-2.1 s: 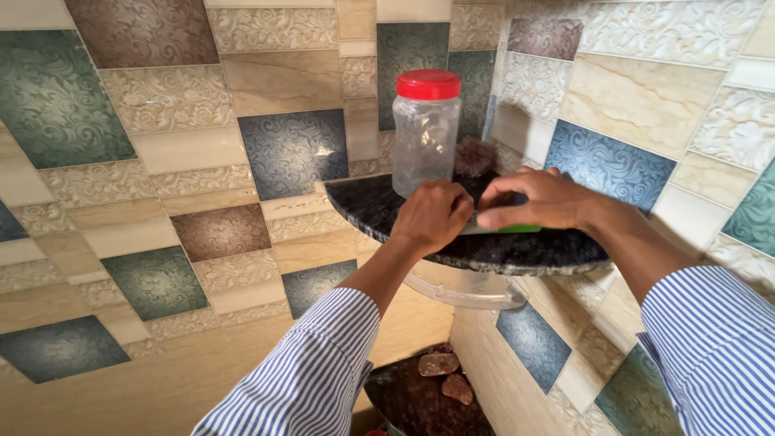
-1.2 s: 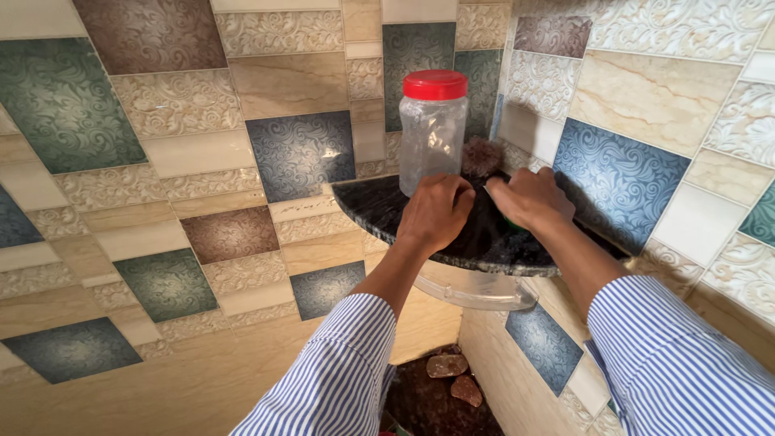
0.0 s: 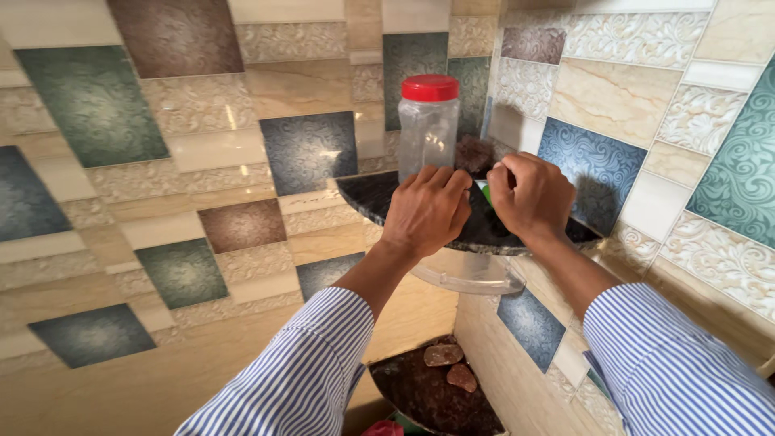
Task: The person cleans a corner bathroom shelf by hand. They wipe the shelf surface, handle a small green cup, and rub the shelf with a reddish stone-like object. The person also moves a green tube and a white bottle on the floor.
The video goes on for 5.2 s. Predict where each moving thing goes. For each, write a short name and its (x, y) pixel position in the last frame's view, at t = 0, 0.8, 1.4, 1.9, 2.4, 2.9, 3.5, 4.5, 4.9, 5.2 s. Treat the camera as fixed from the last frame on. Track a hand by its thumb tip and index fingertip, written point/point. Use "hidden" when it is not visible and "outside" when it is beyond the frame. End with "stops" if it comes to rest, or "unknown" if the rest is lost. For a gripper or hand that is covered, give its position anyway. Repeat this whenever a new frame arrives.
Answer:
left hand: (462, 195)/(460, 187) (382, 192)/(366, 204) (299, 218)/(287, 230) (251, 261)/(237, 278) (234, 311)/(221, 324) (220, 357)/(210, 371) (211, 426)/outside outside outside outside
right hand: (498, 166)/(507, 181) (414, 183)/(432, 195) (323, 208)/(342, 214) (283, 252)/(302, 262) (256, 305)/(275, 310) (246, 343)/(260, 347) (238, 413)/(251, 415) outside outside outside

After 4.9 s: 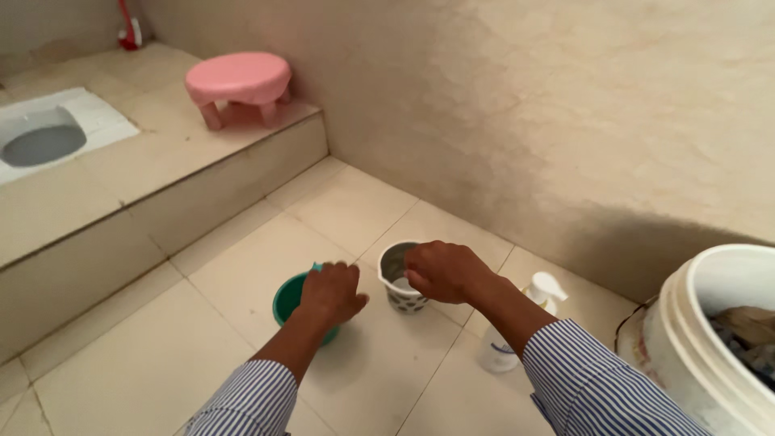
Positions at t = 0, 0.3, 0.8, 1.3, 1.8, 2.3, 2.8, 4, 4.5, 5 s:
green plastic mug: (297, 304) (297, 304) (312, 296) (333, 313) (451, 408) outside outside outside stops
left hand: (367, 297)/(350, 280) (344, 319)/(339, 301) (333, 327)/(333, 319) (343, 344)/(346, 343) (426, 425)/(437, 425) outside outside (589, 343)/(629, 362) (585, 325)/(616, 346) (668, 322)/(643, 341)
right hand: (413, 273)/(420, 276) (382, 297)/(387, 298) (369, 305)/(373, 305) (380, 318)/(382, 317) (453, 368)/(449, 364) (547, 404)/(542, 404) (564, 401)/(558, 399) (629, 347)/(622, 363) (647, 356)/(644, 356) (646, 348)/(601, 345)

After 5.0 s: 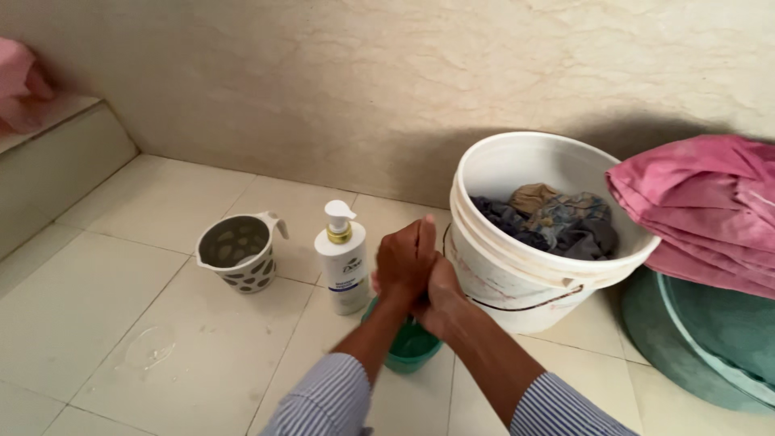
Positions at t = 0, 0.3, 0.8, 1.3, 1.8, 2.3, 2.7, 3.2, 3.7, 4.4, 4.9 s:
left hand: (429, 220)/(423, 243) (425, 233)/(424, 264) (470, 190)/(471, 213) (656, 49)/(637, 73) outside outside outside outside (758, 42)/outside (736, 34)/outside outside
right hand: (425, 248)/(395, 258) (435, 263)/(433, 274) (480, 181)/(477, 179) (644, 62)/(633, 82) outside outside outside outside outside outside outside

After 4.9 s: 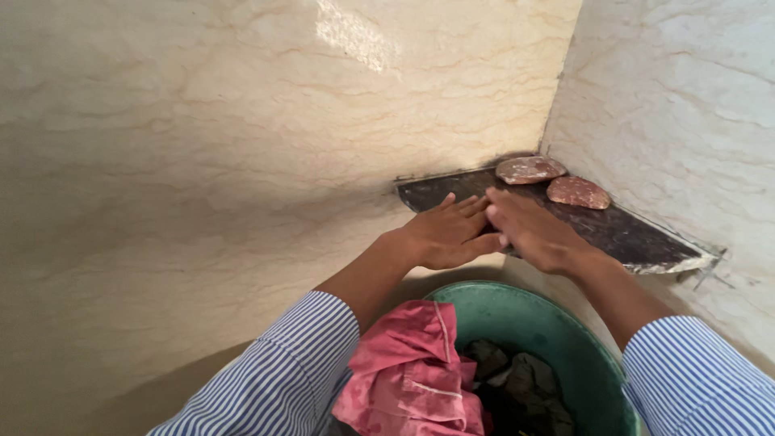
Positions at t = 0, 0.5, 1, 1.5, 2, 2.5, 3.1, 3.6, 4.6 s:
left hand: (501, 243)/(490, 200) (485, 205)/(464, 180) (473, 213)/(464, 190) (512, 235)/(514, 214) (495, 208)/(461, 184) (488, 232)/(489, 208) (467, 213)/(451, 193) stops
right hand: (493, 211)/(495, 189) (496, 201)/(504, 178) (505, 197)/(505, 170) (503, 195)/(511, 166) (507, 196)/(516, 167) (517, 204)/(523, 176) (497, 243)/(494, 214) (574, 248)/(579, 221) (575, 246)/(604, 223)

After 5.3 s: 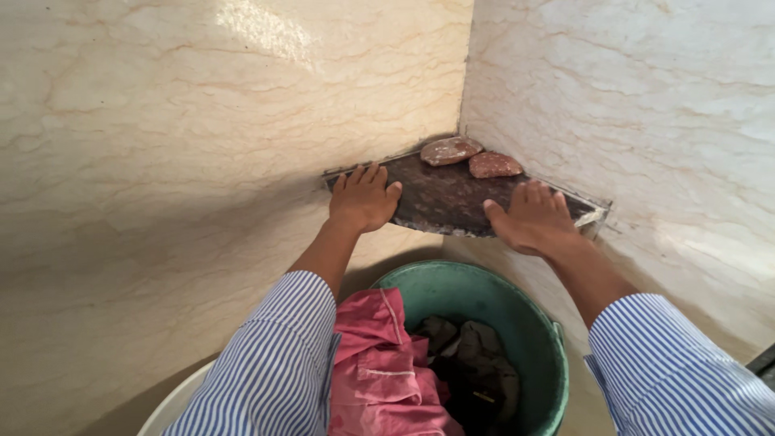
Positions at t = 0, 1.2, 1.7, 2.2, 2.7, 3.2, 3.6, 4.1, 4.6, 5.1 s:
right hand: (488, 202)/(524, 182) (433, 202)/(460, 189) (505, 193)/(521, 188) (431, 208)/(443, 180) (527, 192)/(541, 173) (427, 213)/(428, 183) (524, 189)/(537, 167) (432, 219)/(431, 187) (493, 188)/(532, 176) (456, 195)/(458, 171)

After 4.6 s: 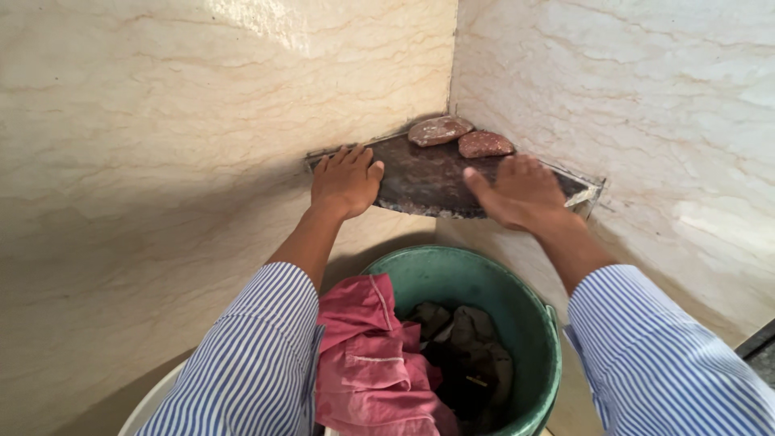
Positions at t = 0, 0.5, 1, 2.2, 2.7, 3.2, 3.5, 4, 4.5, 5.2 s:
left hand: (377, 165)/(368, 148) (377, 163)/(368, 149) (377, 163)/(367, 146) (475, 190)/(472, 167) (407, 159)/(384, 146) (421, 153)/(390, 132) (413, 154)/(376, 133) (420, 154)/(394, 132) (371, 166)/(361, 144) (397, 157)/(383, 138)
right hand: (470, 171)/(508, 160) (433, 179)/(435, 156) (443, 189)/(463, 171) (462, 130)/(455, 117) (437, 155)/(444, 136) (434, 156)/(445, 137) (430, 154)/(442, 137) (424, 154)/(438, 137) stops

